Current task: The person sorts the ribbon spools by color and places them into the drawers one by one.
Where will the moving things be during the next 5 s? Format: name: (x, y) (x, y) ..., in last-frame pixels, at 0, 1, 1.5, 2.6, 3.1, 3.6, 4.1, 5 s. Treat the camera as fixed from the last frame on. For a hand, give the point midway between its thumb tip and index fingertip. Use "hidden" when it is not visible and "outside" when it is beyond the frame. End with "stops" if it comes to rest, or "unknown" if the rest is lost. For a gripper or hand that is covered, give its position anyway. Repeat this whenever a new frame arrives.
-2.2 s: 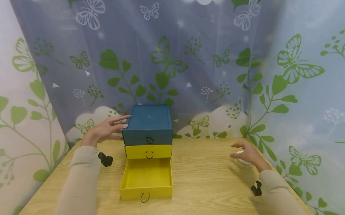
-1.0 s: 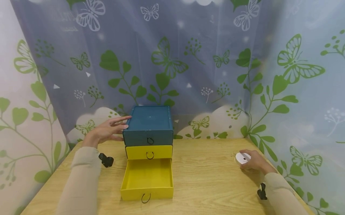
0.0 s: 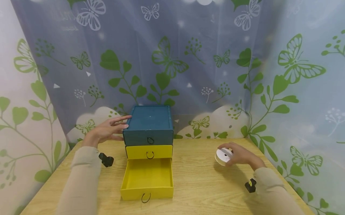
white ribbon spool: (224, 156) (208, 156) (199, 157) (173, 165) (167, 169) (161, 172) (156, 173) (154, 173)
right hand: (219, 155) (205, 155) (196, 157) (172, 166) (166, 168) (161, 172) (156, 173) (153, 171)

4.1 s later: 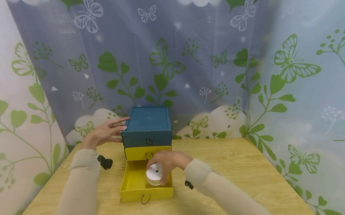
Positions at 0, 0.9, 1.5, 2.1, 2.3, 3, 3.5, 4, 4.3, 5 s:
right hand: (155, 173) (152, 172) (151, 172) (150, 173) (150, 175) (149, 191) (148, 195) (150, 194) (149, 192) (148, 188)

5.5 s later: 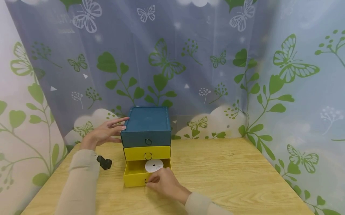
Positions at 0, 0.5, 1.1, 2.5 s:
yellow drawer with black loop handle: (147, 175) (147, 172) (147, 169) (147, 166)
right hand: (148, 181) (148, 176) (149, 171) (152, 169)

